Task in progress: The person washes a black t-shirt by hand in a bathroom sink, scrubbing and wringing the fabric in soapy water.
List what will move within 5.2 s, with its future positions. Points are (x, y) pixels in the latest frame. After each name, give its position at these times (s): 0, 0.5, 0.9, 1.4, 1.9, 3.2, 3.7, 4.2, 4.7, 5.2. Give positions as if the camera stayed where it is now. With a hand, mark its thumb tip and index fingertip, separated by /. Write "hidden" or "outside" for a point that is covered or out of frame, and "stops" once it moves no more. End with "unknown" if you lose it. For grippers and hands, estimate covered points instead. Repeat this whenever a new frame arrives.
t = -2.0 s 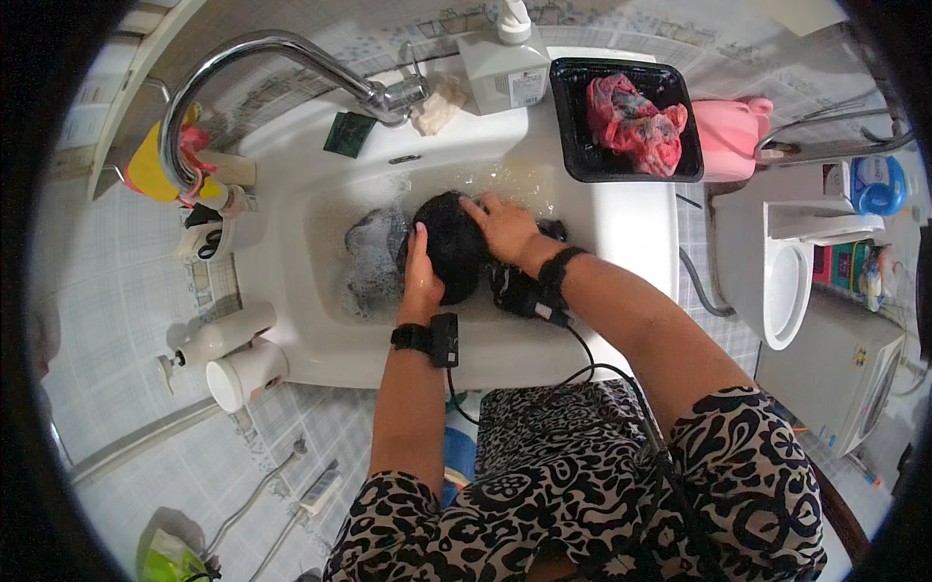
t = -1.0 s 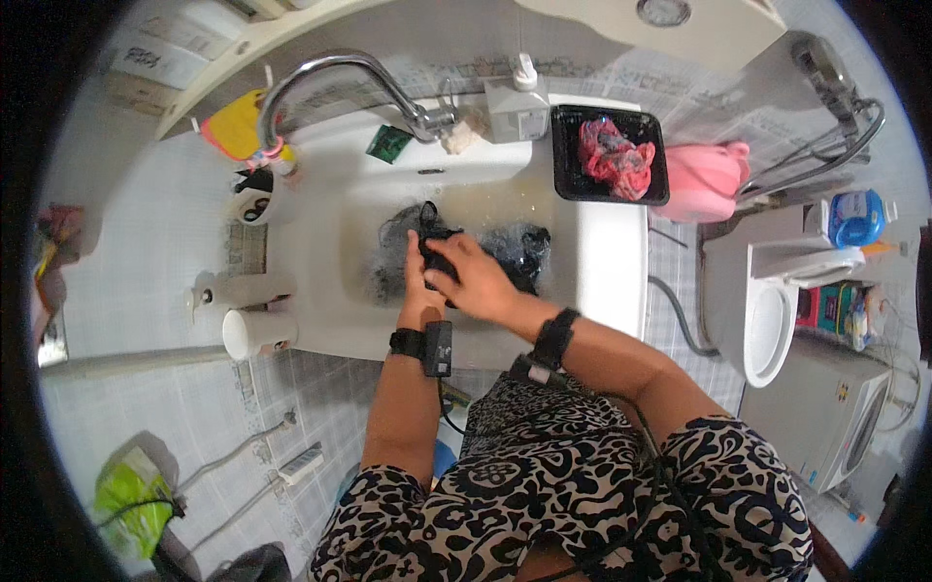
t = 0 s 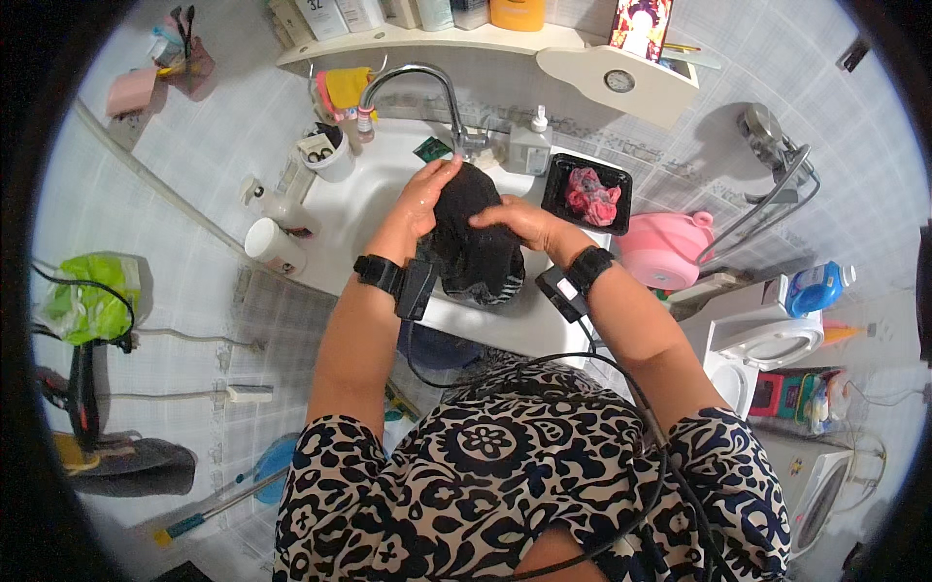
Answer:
black garment with white print and drawstring: (473, 230) (473, 210) (478, 218) (475, 231) (467, 229) (463, 239) (485, 255) (489, 256) (490, 246) (486, 247)
left hand: (458, 156)/(464, 170) (424, 224)/(438, 235) (429, 199)/(461, 201) (415, 194)/(436, 189) (413, 184)/(430, 174) (409, 201)/(409, 177) (435, 237)/(439, 209) (450, 261)/(457, 232) (474, 239)/(465, 220) (443, 220)/(448, 207)
right hand: (476, 220)/(466, 220) (495, 168)/(462, 173) (512, 173)/(483, 171) (524, 236)/(512, 233) (518, 267)/(525, 264) (496, 249)/(488, 221) (516, 243)/(503, 213) (528, 226)/(510, 205) (514, 207)/(499, 195) (513, 231)/(507, 227)

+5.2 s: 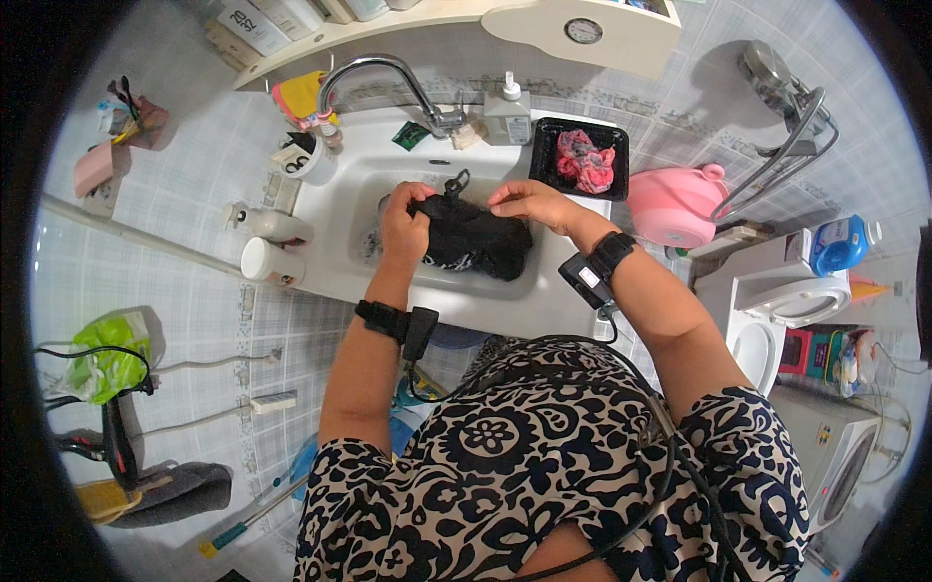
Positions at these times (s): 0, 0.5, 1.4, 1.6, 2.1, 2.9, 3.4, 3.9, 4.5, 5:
black garment with white print and drawstring: (467, 234) (474, 238) (469, 241) (469, 241) (470, 245) (462, 255) (454, 258) stops
left hand: (419, 213)/(420, 199) (437, 215)/(435, 202) (435, 227)/(429, 215) (436, 229)/(433, 212) (453, 242)/(453, 225) (454, 228)/(443, 227) (448, 239)/(439, 232) (438, 238)/(433, 225) (435, 235)/(430, 228) (433, 228)/(426, 223)
right hand: (494, 213)/(489, 209) (461, 208)/(480, 212) (548, 80)/(540, 105) (563, 76)/(562, 106) (559, 110)/(557, 131) (465, 234)/(464, 223) (454, 236)/(461, 240) (449, 239)/(456, 242) (448, 239)/(454, 237) (456, 243)/(461, 238)

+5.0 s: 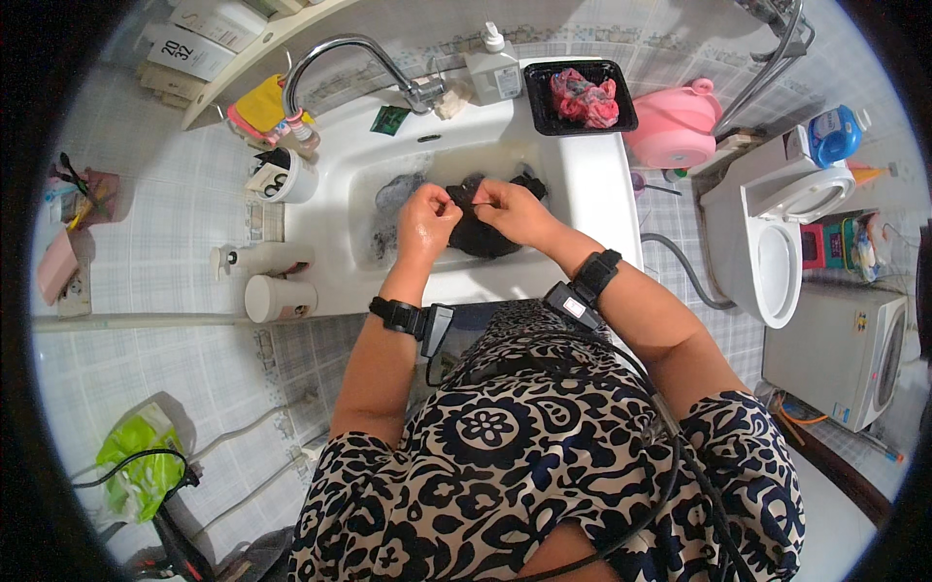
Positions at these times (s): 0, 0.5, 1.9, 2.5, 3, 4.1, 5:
left hand: (448, 206)/(439, 202) (439, 203)/(439, 198) (463, 219)/(458, 209) (467, 209)/(460, 202) (470, 216)/(464, 205) (464, 221)/(460, 213) (470, 220)/(466, 214)
right hand: (480, 214)/(482, 207) (490, 206)/(495, 204) (481, 203)/(483, 202) (491, 184)/(493, 187) (493, 183)/(494, 185) (474, 218)/(480, 215) (481, 219)/(487, 215)

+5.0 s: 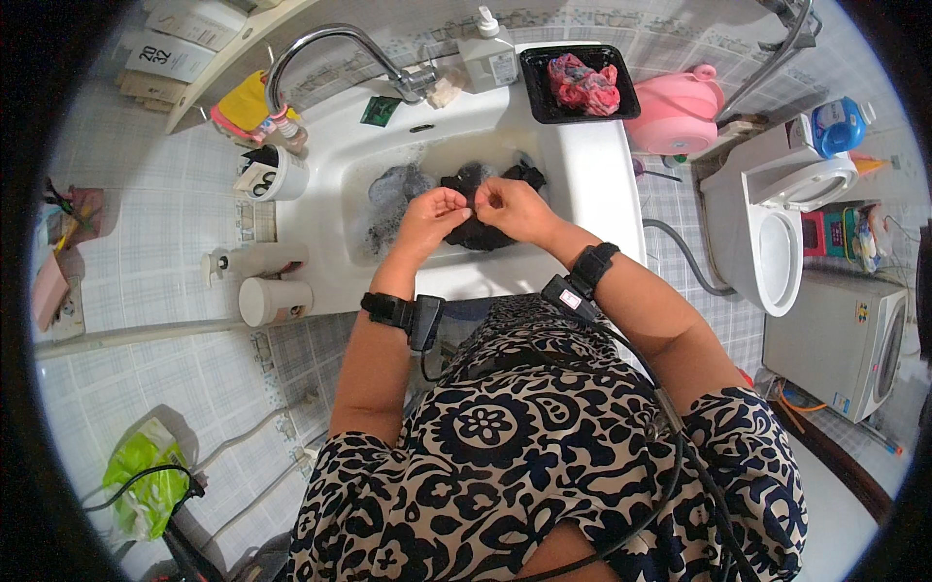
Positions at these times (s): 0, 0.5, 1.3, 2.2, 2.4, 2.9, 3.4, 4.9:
black garment with white print and drawstring: (475, 226) (479, 225) (479, 221) (489, 214) (487, 215) (470, 217) (484, 221) (471, 213)
left hand: (468, 213)/(464, 206) (469, 210)/(466, 203) (454, 203)/(455, 203) (450, 210)/(453, 204) (452, 211)/(456, 198) (447, 189)/(447, 178) (463, 234)/(472, 212) (426, 222)/(419, 212)
right hand: (480, 211)/(486, 207) (480, 211)/(486, 206) (471, 197)/(478, 197) (498, 166)/(499, 165) (500, 173)/(501, 166) (464, 229)/(464, 204) (494, 201)/(474, 198) (522, 171)/(521, 179)

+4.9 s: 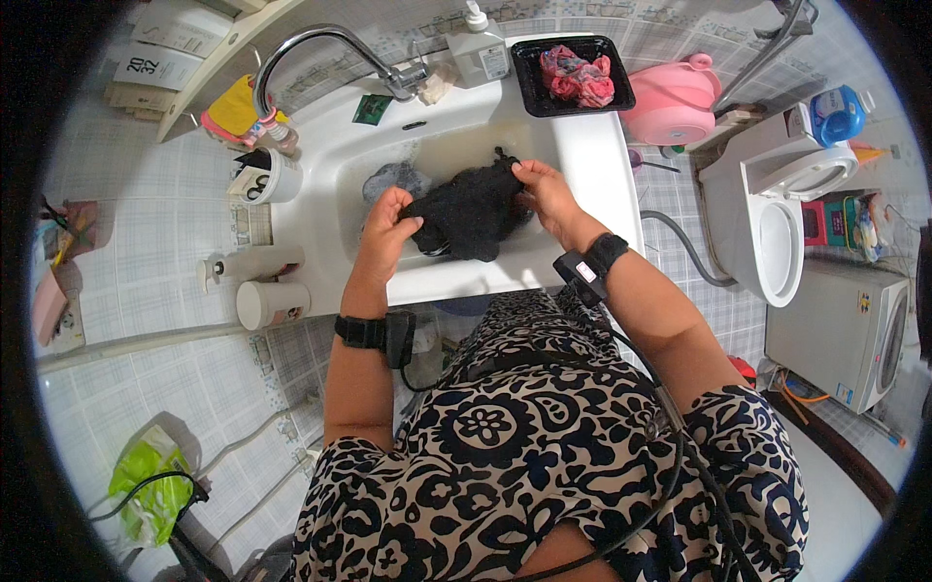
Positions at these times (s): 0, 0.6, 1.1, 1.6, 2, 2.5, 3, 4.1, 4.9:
black garment with white print and drawstring: (465, 210) (461, 214) (462, 217) (471, 214) (471, 213) (471, 216) (443, 222) (405, 203) (453, 199)
left hand: (419, 220)/(412, 211) (384, 237)/(371, 224) (390, 233)/(379, 217) (394, 231)/(386, 222) (369, 240)/(357, 232) (399, 255)/(393, 248) (360, 248)/(351, 238) (313, 189)/(319, 170) (389, 196)/(383, 182)
right hand: (515, 166)/(515, 173) (552, 156)/(546, 154) (529, 166)/(517, 172) (547, 157)/(544, 150) (557, 148)/(555, 139) (521, 169)/(517, 145) (563, 158)/(554, 152) (492, 241)/(494, 217) (485, 155)/(466, 170)

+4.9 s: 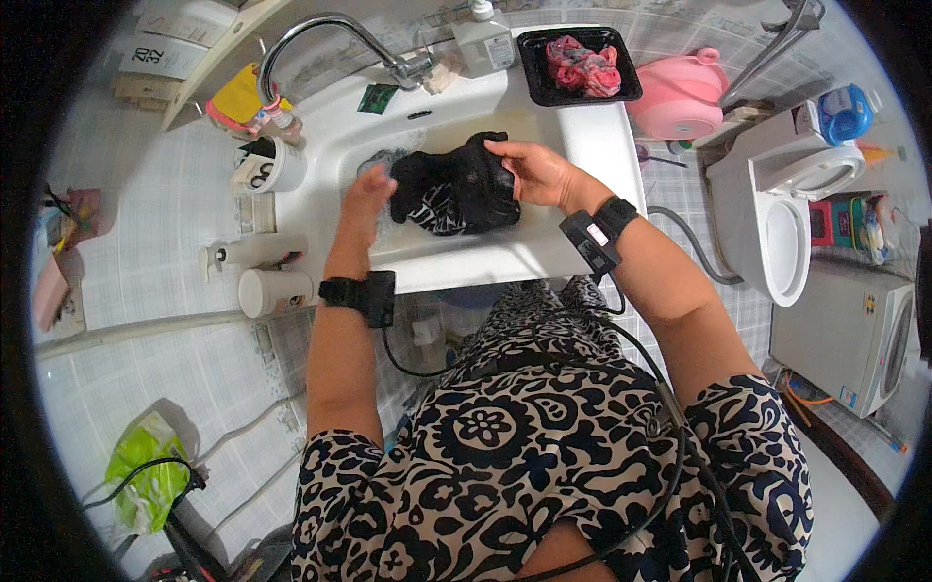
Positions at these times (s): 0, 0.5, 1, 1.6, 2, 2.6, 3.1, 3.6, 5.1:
black garment with white print and drawstring: (457, 186) (452, 160) (440, 189) (448, 199) (459, 201) (460, 206) (463, 207) stops
left hand: (393, 185)/(388, 171) (427, 197)/(425, 192) (391, 166)/(410, 159) (410, 171)/(421, 168) (464, 197)/(447, 164) (453, 195)/(459, 182) (453, 193)/(455, 185) (439, 188)/(442, 179) (466, 199)/(470, 199)
right hand: (489, 143)/(471, 157) (490, 81)/(456, 93) (507, 152)/(503, 160) (481, 170)/(480, 174) (469, 158)/(472, 175) (486, 163)/(484, 165) (480, 172)/(487, 173) (491, 176)/(490, 175) (497, 145)/(497, 153)

